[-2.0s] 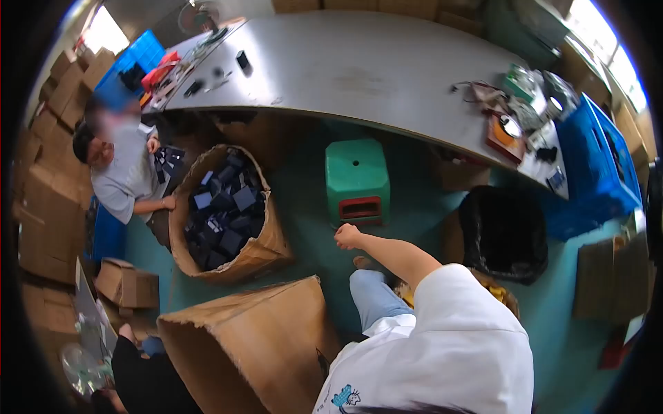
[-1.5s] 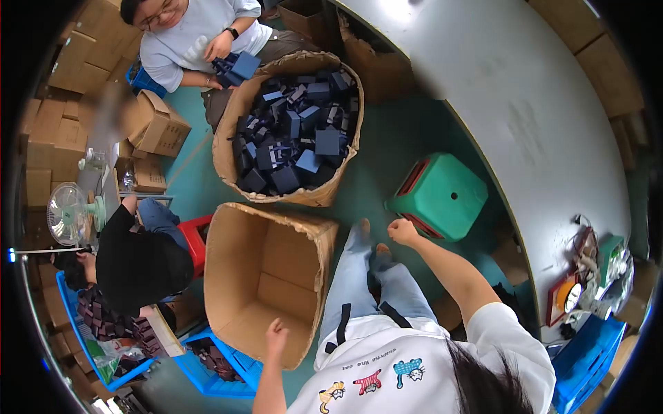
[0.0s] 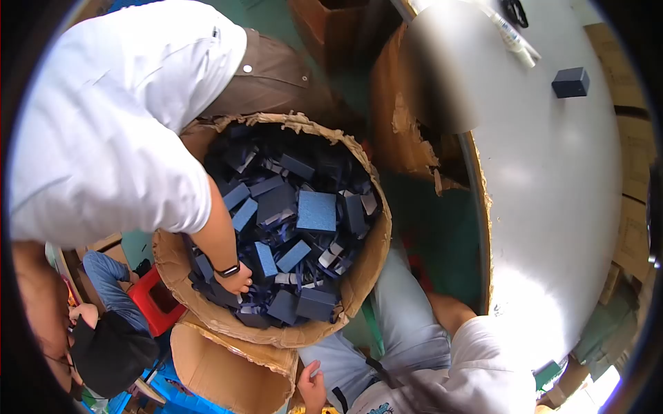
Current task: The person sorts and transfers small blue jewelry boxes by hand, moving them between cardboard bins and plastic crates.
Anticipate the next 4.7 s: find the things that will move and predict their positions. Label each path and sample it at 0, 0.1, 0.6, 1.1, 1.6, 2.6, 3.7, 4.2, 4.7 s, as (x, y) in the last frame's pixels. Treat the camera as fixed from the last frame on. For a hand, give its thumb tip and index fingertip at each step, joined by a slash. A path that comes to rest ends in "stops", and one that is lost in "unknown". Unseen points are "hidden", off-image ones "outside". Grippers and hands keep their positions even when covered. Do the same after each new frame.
blue jewelry box: hidden hidden hidden hidden hidden (263, 264) (255, 283) (236, 316) (223, 407)
blue jewelry box: hidden hidden hidden hidden hidden hidden (279, 251) (273, 240) (209, 390)
left hand: (321, 373)/(318, 363) (321, 371)/(317, 362) (339, 359)/(338, 361) (364, 377)/(363, 377) unknown
right hand: (411, 286)/(414, 281) (410, 273)/(413, 270) (415, 196)/(416, 201) (337, 286)/(327, 278) unknown

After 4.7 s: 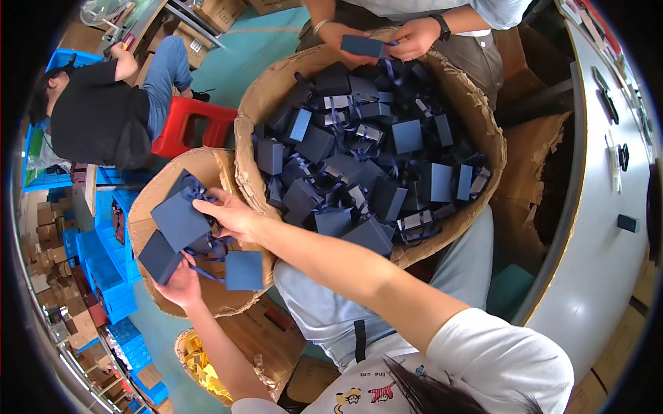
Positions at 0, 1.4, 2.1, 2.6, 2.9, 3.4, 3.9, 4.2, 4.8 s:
blue jewelry box: hidden hidden (315, 142) (220, 217) hidden hidden hidden hidden hidden
blue jewelry box: hidden hidden (371, 133) (289, 193) hidden hidden hidden hidden hidden
blue jewelry box: hidden hidden hidden hidden hidden (332, 234) (238, 245) (194, 268) hidden
bunch of blue jewelry boxes: hidden hidden hidden hidden hidden (413, 187) (279, 229) hidden hidden
blue jewelry box: hidden hidden hidden hidden hidden hidden (356, 194) (356, 194) (371, 173)
left hand: (157, 275)/(164, 250) (180, 251)/(157, 241) (324, 155)/(313, 140) (211, 238)/(224, 214) (220, 266)/(224, 257) (328, 226)/(326, 212) (227, 256)/(231, 253) (192, 274)/(192, 266) (373, 197)/(363, 165)
right hand: (205, 202)/(211, 196) (219, 245)/(208, 202) (376, 143)/(381, 128) (312, 195)/(305, 183) (338, 244)/(332, 209) (431, 179)/(420, 173) (306, 207)/(286, 207) (243, 239)/(242, 205) (434, 203)/(407, 172)

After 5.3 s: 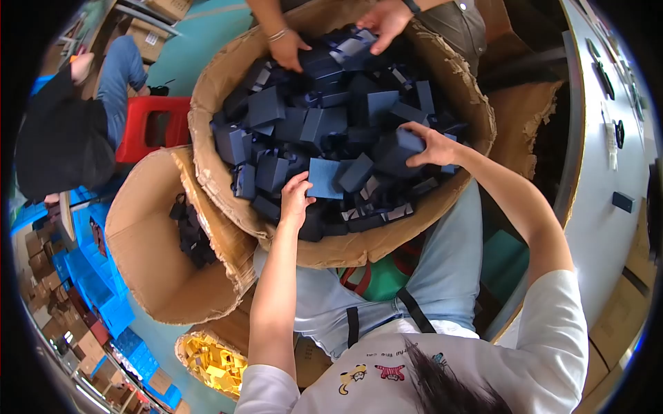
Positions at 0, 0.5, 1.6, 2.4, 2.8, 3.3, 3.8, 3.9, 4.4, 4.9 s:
blue jewelry box: (325, 178) (169, 279) hidden hidden hidden hidden hidden hidden hidden hidden
blue jewelry box: (399, 152) (187, 256) hidden hidden hidden hidden hidden hidden hidden hidden
bunch of blue jewelry boxes: hidden hidden hidden (337, 196) (173, 270) hidden hidden hidden hidden hidden
blue jewelry box: hidden hidden hidden hidden hidden (270, 166) (263, 189) (253, 210) (266, 269) hidden
bunch of blue jewelry boxes: hidden hidden hidden hidden hidden (314, 114) (287, 141) (314, 145) (254, 233) hidden
left hand: (311, 181)/(312, 170) (182, 279)/(180, 267) (251, 193)/(266, 184) (325, 220)/(303, 178) (183, 289)/(171, 282) (293, 178)/(272, 150) (250, 191)/(246, 175) (239, 209)/(245, 195) (236, 275)/(244, 247) (198, 287)/(196, 284)
right hand: (414, 160)/(401, 129) (202, 277)/(198, 230) (386, 193)/(377, 162) (357, 190)/(346, 188) (188, 272)/(193, 244) (307, 135)/(326, 101) (295, 143)/(303, 135) (315, 145)/(317, 149) (272, 258)/(271, 233) (286, 193)/(275, 154)

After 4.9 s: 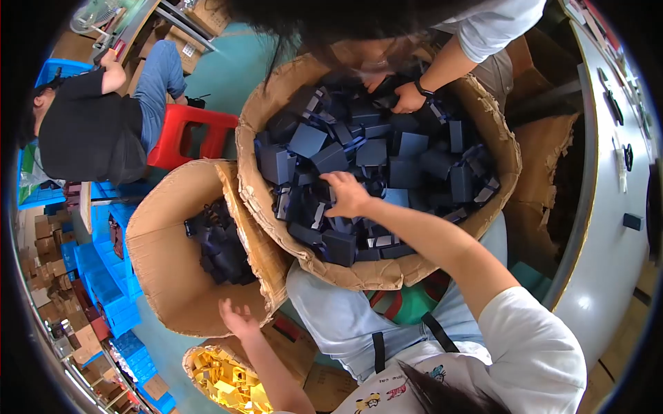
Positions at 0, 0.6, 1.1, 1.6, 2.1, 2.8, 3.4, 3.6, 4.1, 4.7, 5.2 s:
bunch of blue jewelry boxes: hidden (342, 202) (359, 266) (227, 277) (255, 331) (328, 250) hidden hidden hidden hidden hidden
blue jewelry box: hidden hidden hidden hidden hidden (414, 153) (408, 171) (377, 208) (376, 190) (181, 299) hidden
blue jewelry box: hidden hidden hidden hidden hidden hidden hidden (334, 204) (301, 226) (154, 320) hidden
left hand: (228, 301)/(225, 297) (286, 278)/(278, 268) (357, 268)/(332, 242) (214, 294)/(226, 270) (275, 350)/(207, 321) (328, 265)/(315, 243) (317, 245)/(308, 228) (352, 222)/(346, 197) (283, 234)/(299, 211) (157, 333)/(155, 318) (311, 194)/(289, 161)
right hand: (331, 216)/(323, 178) (359, 222)/(349, 183) (364, 255)/(370, 237) (408, 182)/(400, 155) (425, 175)/(421, 164) (338, 267)/(335, 237) (424, 189)/(425, 185) (396, 235)/(401, 221) (391, 205)/(387, 205) (191, 302)/(190, 278) (443, 192)/(457, 161)

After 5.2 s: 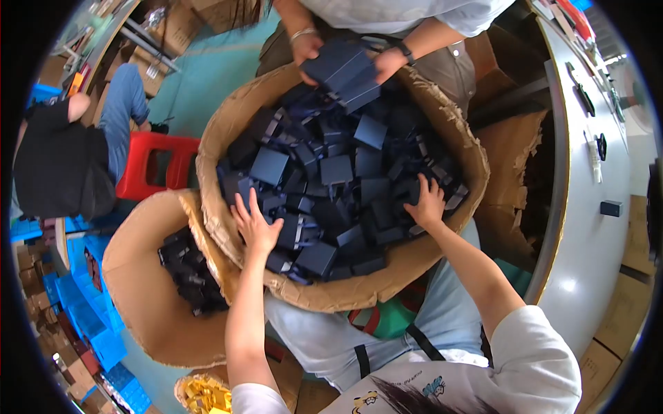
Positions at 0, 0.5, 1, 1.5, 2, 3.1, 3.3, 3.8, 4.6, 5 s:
blue jewelry box: (240, 193) (268, 219) (271, 302) (193, 339) hidden hidden hidden hidden hidden hidden
blue jewelry box: (411, 193) (369, 202) (349, 233) (145, 350) hidden hidden hidden hidden hidden hidden
bunch of blue jewelry boxes: hidden hidden hidden hidden hidden (268, 231) (271, 232) (258, 269) hidden hidden
bunch of blue jewelry boxes: hidden hidden hidden hidden hidden hidden hidden hidden (384, 197) (242, 316)
left hand: (276, 221)/(250, 190) (262, 229)/(243, 209) (265, 314)/(283, 281) (208, 361)/(211, 340) (284, 269)/(276, 253) (269, 243)/(258, 224) (282, 249)/(266, 224) (240, 284)/(242, 258) (334, 269)/(336, 244) (326, 265)/(312, 252)
right hand: (409, 206)/(422, 173) (379, 203)/(376, 180) (365, 234)/(353, 219) (141, 344)/(140, 300) (294, 241)/(310, 226) (314, 237)/(292, 219) (316, 240)/(290, 227) (346, 245)/(322, 230) (388, 201)/(387, 183) (250, 317)/(250, 278)

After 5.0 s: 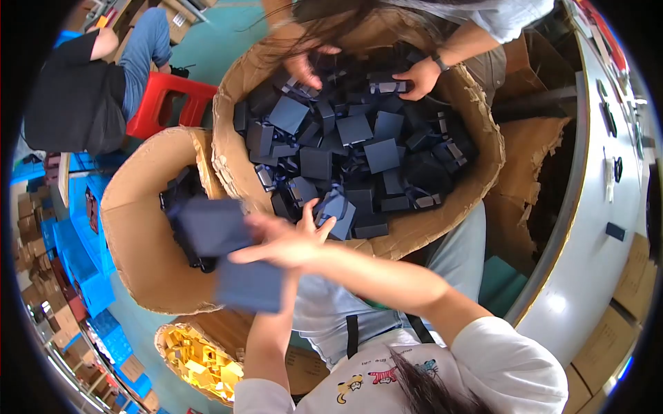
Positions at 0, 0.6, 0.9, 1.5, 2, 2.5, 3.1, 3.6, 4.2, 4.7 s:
tall open cardboard bin: (168, 223) (168, 223) (168, 223) (168, 223) (168, 223) (178, 224) (170, 221) (171, 183) stops
bunch of blue jewelry boxes: hidden hidden hidden (333, 144) (273, 238) hidden hidden hidden hidden hidden
left hand: (329, 221)/(316, 206) (203, 233)/(194, 231) (288, 147)/(262, 119) (305, 181)/(309, 171) (235, 268)/(225, 245) (193, 285)/(192, 283) (276, 277)/(267, 268) (275, 289)/(266, 280) (372, 224)/(364, 207) (417, 179)/(400, 173)
right hand: (243, 253)/(249, 216) (375, 152)/(382, 130) (356, 169)/(353, 132) (338, 154)/(353, 124) (298, 240)/(295, 187) (324, 218)/(329, 189) (427, 210)/(428, 203) (437, 208)/(438, 193) (455, 129)/(472, 129) (453, 118)/(462, 125)

